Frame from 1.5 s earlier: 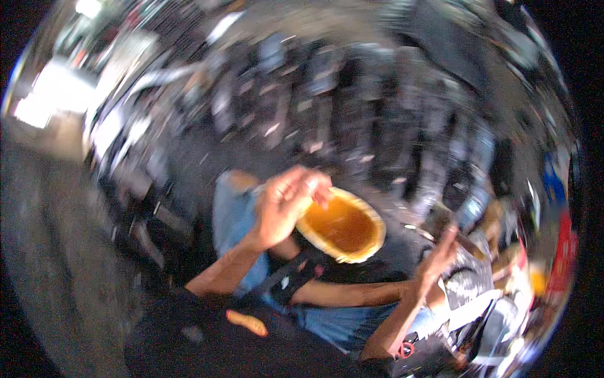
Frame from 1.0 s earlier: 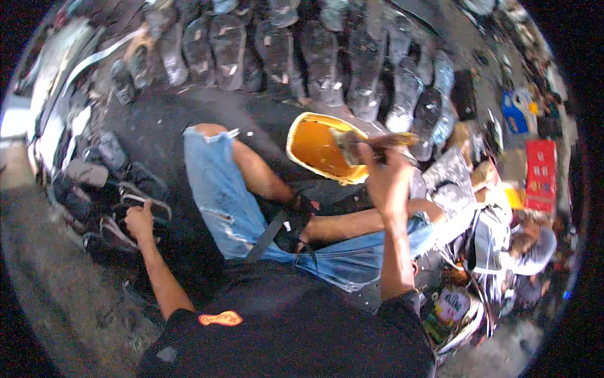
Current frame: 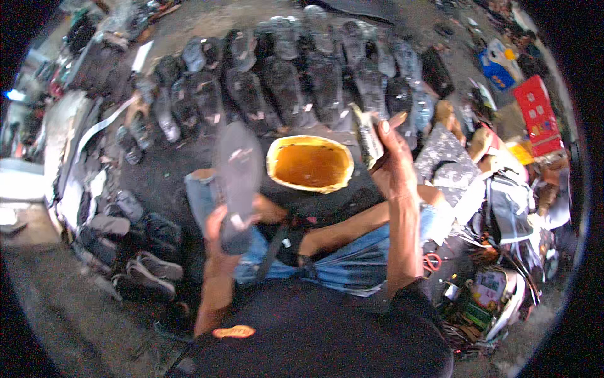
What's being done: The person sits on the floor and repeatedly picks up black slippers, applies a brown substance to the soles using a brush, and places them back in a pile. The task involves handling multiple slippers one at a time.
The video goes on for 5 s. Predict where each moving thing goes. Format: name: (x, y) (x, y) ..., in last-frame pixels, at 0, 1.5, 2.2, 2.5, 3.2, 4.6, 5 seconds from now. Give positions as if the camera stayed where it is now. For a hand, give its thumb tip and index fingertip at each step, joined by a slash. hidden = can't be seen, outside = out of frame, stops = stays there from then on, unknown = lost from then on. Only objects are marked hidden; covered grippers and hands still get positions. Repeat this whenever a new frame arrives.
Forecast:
wooden-handled glue brush: (376, 132) (329, 188) (348, 148) (264, 268) (430, 138) (334, 159) (383, 149)
black-soled slipper: (237, 184) (257, 148) (260, 140) (259, 137) (314, 4) (240, 50) (240, 50)
black slipper: hidden hidden hidden hidden hidden (189, 218) (204, 193)
left hand: (221, 211)/(235, 196) (261, 175)/(268, 162) (257, 162)/(277, 147) (260, 157)/(270, 140) (307, 5)/(320, 6) (197, 237)/(184, 238) (201, 235)/(192, 209)
right hand: (383, 123)/(370, 119) (288, 195)/(298, 183) (319, 158)/(334, 150) (262, 277)/(268, 257) (409, 129)/(412, 131) (331, 163)/(337, 158) (375, 149)/(379, 151)

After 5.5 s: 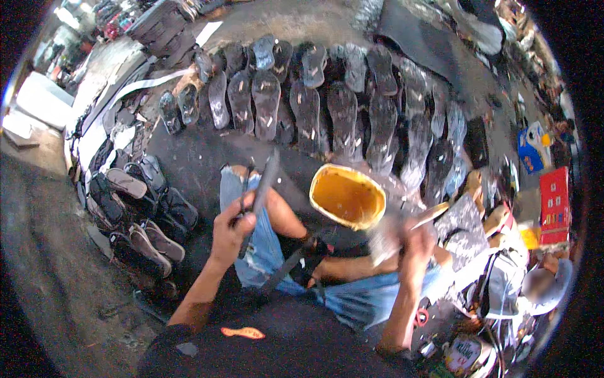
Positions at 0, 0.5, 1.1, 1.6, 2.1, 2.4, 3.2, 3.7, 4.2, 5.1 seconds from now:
wooden-handled glue brush: (408, 227) (357, 158) (433, 157) (285, 289) (356, 220) (408, 154) (438, 145) (435, 188) (369, 228) (386, 207)
black slipper: (260, 198) (301, 217) (315, 208) (327, 174) (333, 166) (336, 183) (331, 189) (337, 174) (335, 163) (248, 94)
left hand: (255, 220)/(251, 201) (276, 224)/(296, 224) (287, 228)/(303, 215) (297, 183)/(316, 172) (298, 181)/(317, 173) (300, 186)/(321, 183) (324, 211)/(322, 191) (318, 192)/(333, 182) (296, 172)/(326, 168) (234, 112)/(246, 96)
right hand: (408, 224)/(404, 219) (332, 166)/(347, 156) (401, 151)/(408, 149) (285, 261)/(301, 244) (327, 227)/(341, 220) (372, 162)/(381, 161) (399, 145)/(410, 144) (406, 181)/(409, 179) (335, 230)/(352, 226) (365, 211)/(378, 205)

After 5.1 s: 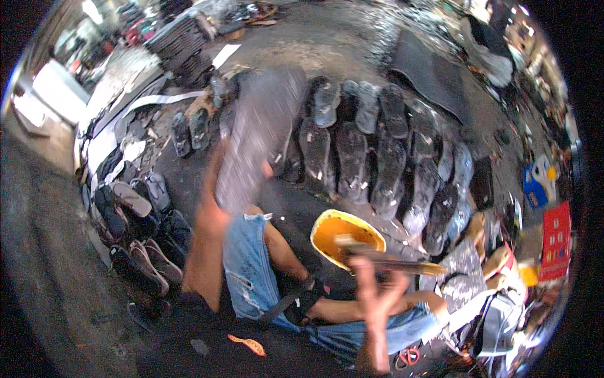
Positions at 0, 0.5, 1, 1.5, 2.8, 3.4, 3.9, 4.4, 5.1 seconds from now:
wooden-handled glue brush: (387, 259) (419, 250) (449, 248) (381, 249) (391, 244) (383, 243) (415, 237) (372, 234) (349, 259)
black slipper: (257, 137) (240, 83) (241, 88) stops
black slipper: hidden hidden hidden (179, 236) (317, 262) (342, 238) (328, 216) (204, 198) (341, 228)
left hand: (242, 153)/(255, 136) (229, 88)/(233, 88) (154, 184)/(147, 187) (175, 229)/(174, 232) (267, 259)/(302, 256) (313, 235)/(333, 221) (287, 221)/(310, 211) (191, 210)/(190, 183) (299, 228)/(327, 222)
right hand: (366, 263)/(379, 257) (399, 240)/(409, 241) (435, 240)/(437, 242) (374, 250)/(380, 247) (353, 256)/(376, 247) (343, 260)/(356, 263) (392, 236)/(410, 230) (364, 237)/(370, 236) (333, 265)/(345, 252)

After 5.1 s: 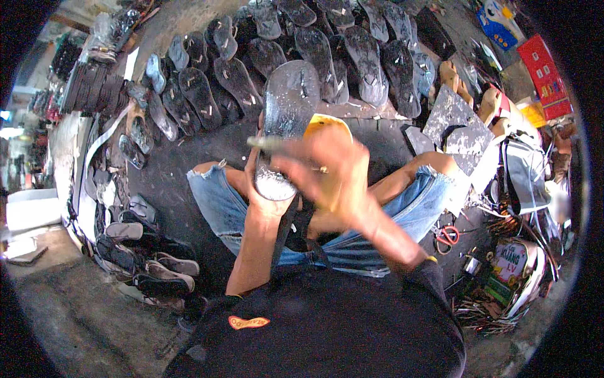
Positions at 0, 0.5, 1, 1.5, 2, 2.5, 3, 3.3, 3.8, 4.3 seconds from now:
wooden-handled glue brush: (297, 153) (352, 102) (368, 35) (398, 83) (387, 81) (407, 70) (322, 140) (392, 122) (378, 92) (334, 117)
black slipper: (285, 129) (293, 128) (305, 148) (142, 121) (142, 91) stops
black slipper: hidden hidden hidden hidden hidden (135, 278) (162, 286) (153, 214) (243, 170) (267, 172)
left hand: (248, 152)/(270, 131) (251, 139)/(279, 120) (290, 162)/(298, 150) (131, 149)/(134, 130) (141, 111)/(139, 109) (111, 196)/(108, 193) (154, 280)/(153, 287) (175, 243)/(165, 235) (213, 191)/(254, 169) (226, 198)/(262, 178)
right hand: (284, 168)/(289, 149) (316, 113)/(324, 111) (338, 58)/(353, 54) (370, 72)/(378, 69) (359, 85)/(373, 87) (369, 76)/(383, 73) (320, 145)/(325, 139) (388, 117)/(389, 116) (356, 98)/(360, 89) (296, 143)/(306, 129)

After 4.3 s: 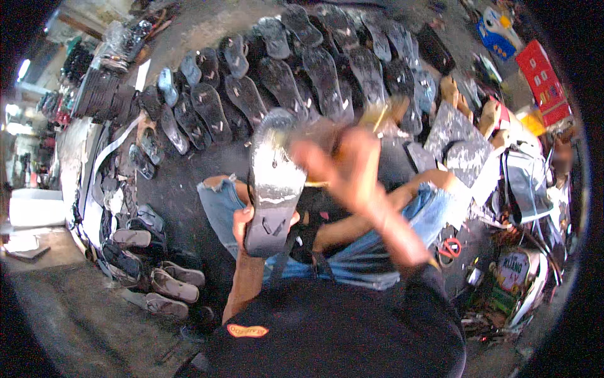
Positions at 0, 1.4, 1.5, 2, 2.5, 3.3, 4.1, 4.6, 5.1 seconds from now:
wooden-handled glue brush: (335, 130) (362, 120) (374, 123) (451, 102) (456, 135) (388, 127) (385, 173) (325, 106) (372, 89)
black slipper: (275, 182) (283, 140) (286, 142) (327, 82) (377, 35) hidden (385, 37) stops
black slipper: hidden hidden hidden hidden hidden (132, 269) (240, 205) (291, 193) (290, 194)
left hand: (236, 207)/(270, 188) (257, 164)/(279, 150) (273, 166)/(290, 152) (273, 90)/(307, 86) (365, 29)/(359, 29) (130, 250)/(124, 256) (250, 231)/(242, 213) (264, 206)/(290, 194) (254, 214)/(289, 195)
right hand: (301, 155)/(310, 142) (328, 142)/(345, 141) (335, 130)/(349, 143) (437, 97)/(441, 102) (439, 123)/(440, 122) (381, 134)/(385, 131) (388, 164)/(385, 167) (299, 127)/(312, 118) (337, 110)/(352, 99)

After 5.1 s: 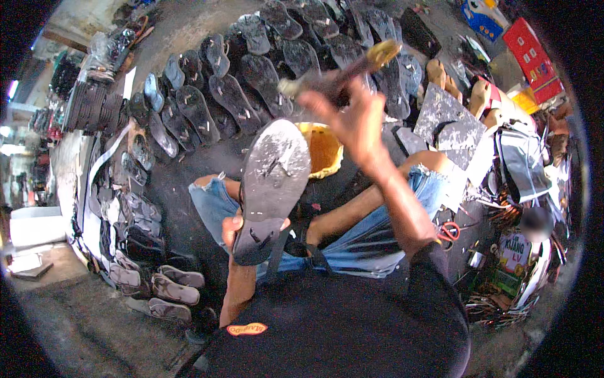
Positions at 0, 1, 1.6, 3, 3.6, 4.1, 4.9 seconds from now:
wooden-handled glue brush: (340, 74) (326, 163) (334, 165) (395, 92) (319, 147) (347, 181) (334, 110)
black slipper: (271, 191) (263, 136) (259, 135) (145, 144) stops
brown slipper with black sole: hidden hidden hidden hidden (195, 204) (213, 198) (263, 187)
left hand: (235, 216)/(269, 192) (245, 166)/(255, 145) (226, 155)/(251, 139) (144, 172)/(137, 174) (200, 238)/(190, 226) (232, 229)/(222, 211) (230, 209)/(265, 203)
right hand: (305, 100)/(320, 86) (279, 203)/(287, 187) (297, 176)/(309, 168) (395, 100)/(404, 100) (319, 152)/(323, 146) (346, 182)/(349, 177) (302, 130)/(313, 119)

